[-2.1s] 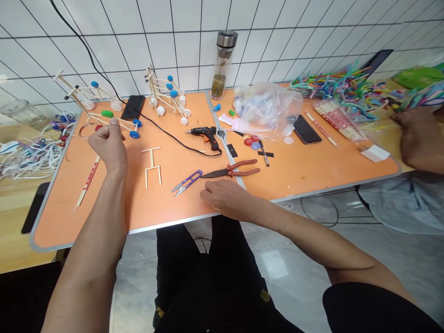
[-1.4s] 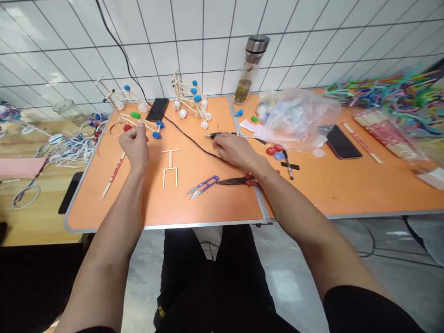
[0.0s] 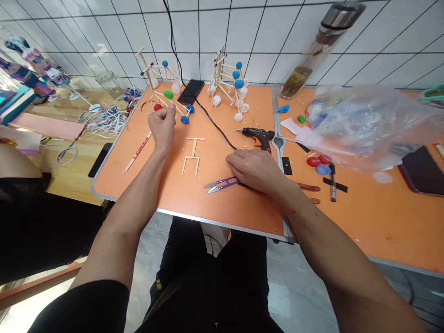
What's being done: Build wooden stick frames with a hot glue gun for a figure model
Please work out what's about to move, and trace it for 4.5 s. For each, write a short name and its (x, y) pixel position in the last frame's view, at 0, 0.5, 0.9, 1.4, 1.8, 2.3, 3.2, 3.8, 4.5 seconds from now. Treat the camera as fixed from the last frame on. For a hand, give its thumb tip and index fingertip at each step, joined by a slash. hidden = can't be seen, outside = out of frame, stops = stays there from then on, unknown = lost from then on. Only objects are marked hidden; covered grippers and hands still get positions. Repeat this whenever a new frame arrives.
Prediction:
clear chopstick wrapper with red print: (138, 152) (138, 152) (138, 152) (138, 152) (138, 152) (138, 152) (127, 162) (197, 136) (211, 125)
wooden chopstick: (139, 152) (139, 152) (139, 152) (139, 152) (139, 152) (139, 152) (127, 163) (198, 138) (210, 127)
wooden chopstick: (137, 152) (137, 152) (137, 152) (137, 152) (137, 152) (137, 152) (126, 162) (197, 138) (210, 127)
left hand: (177, 98)/(169, 123) (173, 97)/(170, 123) (171, 101)/(173, 123) (176, 102)/(176, 124) (175, 103)/(176, 124) (196, 117)/(185, 133) (152, 126)/(144, 125) (188, 108)/(189, 108) (215, 112)/(210, 124)
right hand: (236, 161)/(233, 166) (237, 162)/(233, 166) (236, 162)/(230, 165) (233, 162)/(226, 165) (235, 162)/(226, 166) (233, 164)/(231, 169) (235, 162)/(232, 166) (218, 164)/(215, 161) (224, 155)/(233, 169)

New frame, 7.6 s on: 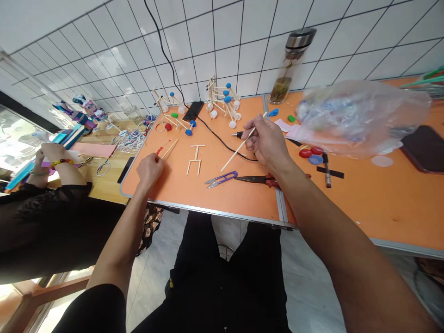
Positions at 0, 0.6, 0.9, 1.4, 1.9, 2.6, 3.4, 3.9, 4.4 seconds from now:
wooden chopstick: (243, 142) (234, 142) (234, 153) (232, 150) (212, 162) (210, 179) stops
left hand: (158, 161)/(160, 163) (162, 155)/(163, 155) (202, 142)/(198, 144) (225, 130)/(217, 133) (190, 159)/(188, 161) (183, 181)/(187, 180) (186, 182)/(189, 180) stops
right hand: (255, 102)/(248, 126) (232, 127)/(234, 129) (227, 134)/(225, 142) (221, 143)/(229, 158) (218, 163)/(217, 166) (214, 177)/(217, 181) stops

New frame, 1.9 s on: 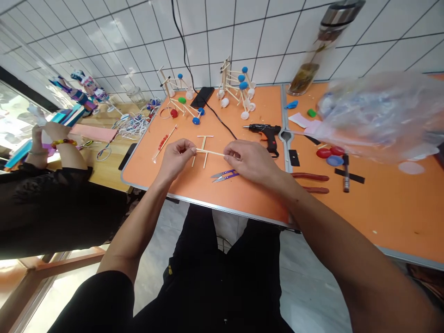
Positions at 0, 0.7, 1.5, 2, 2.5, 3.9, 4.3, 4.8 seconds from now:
wooden chopstick: (221, 154) (216, 173) (218, 173) (218, 173) (218, 173) (210, 171) (207, 170) (205, 170)
left hand: (197, 149)/(194, 152) (187, 173)/(191, 172) (190, 174)/(193, 172) (191, 173)/(194, 172) (191, 173)/(195, 172) (200, 185)/(203, 178) stops
right hand: (227, 157)/(226, 159) (221, 170)/(223, 176) (219, 171)/(223, 177) (220, 171)/(223, 177) (220, 171)/(224, 177) (213, 169)/(215, 174) stops

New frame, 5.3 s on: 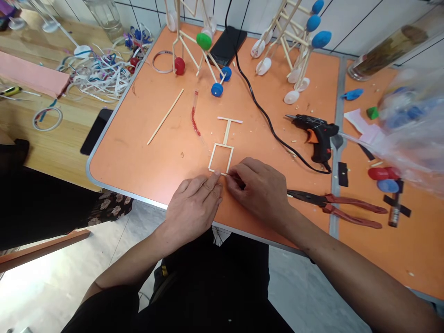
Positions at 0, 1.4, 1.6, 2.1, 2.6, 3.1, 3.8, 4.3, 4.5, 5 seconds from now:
wooden chopstick: (225, 174) (236, 173) (231, 169) (228, 171) (240, 171) (240, 171) (233, 170) (227, 170) stops
left hand: (218, 195)/(222, 183) (204, 180)/(205, 173) (203, 174)/(205, 167) (206, 165)/(212, 168) (198, 169)/(205, 167) (200, 172)/(208, 169) stops
right hand: (232, 173)/(232, 179) (247, 172)/(244, 176) (238, 168)/(236, 172) (236, 171)/(232, 174) (248, 169)/(244, 173) (249, 173)/(247, 177) (241, 170)/(241, 174) (235, 168)/(235, 173) stops

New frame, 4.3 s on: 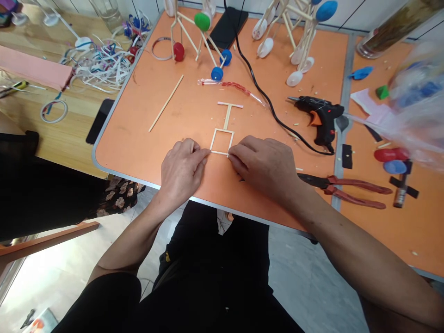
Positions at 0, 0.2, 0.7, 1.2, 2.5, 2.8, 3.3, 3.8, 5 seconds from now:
wooden chopstick: (227, 154) (226, 154) (226, 154) (228, 154) (272, 140) (361, 45) outside (329, 2) (344, 14)
left hand: (201, 158)/(210, 156) (201, 158)/(210, 156) (202, 158)/(211, 156) (209, 157)/(215, 151) (235, 148)/(231, 154) (277, 85)/(272, 91) (262, 66)/(262, 63) (259, 68)/(262, 65) (265, 73)/(268, 76)
right hand: (235, 152)/(236, 158) (234, 152)/(235, 158) (236, 154)/(235, 159) (237, 153)/(236, 159) (364, 113)/(322, 112) outside (412, 113)/(383, 110) (390, 114)/(366, 113) (380, 107)/(356, 110)

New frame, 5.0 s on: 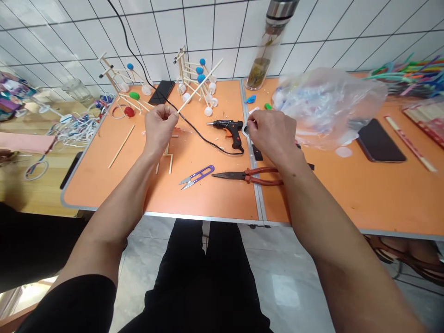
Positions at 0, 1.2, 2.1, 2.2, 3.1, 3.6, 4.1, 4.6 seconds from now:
wooden chopstick: (199, 87) (192, 76) (187, 71) (191, 68) (216, 93) (218, 96) stops
red-handled pliers: (247, 176) (266, 168) (219, 121) (220, 123) (215, 132) stops
left hand: (177, 118)/(177, 119) (181, 115)/(176, 118) (180, 112)/(178, 116) (182, 114)/(180, 117) (199, 127)/(195, 134) (199, 131)/(198, 133) stops
right hand: (254, 122)/(249, 125) (276, 179)/(267, 173) (211, 132)/(211, 135) (213, 133)/(212, 133) (215, 145)/(212, 132) (217, 145)/(215, 129) stops

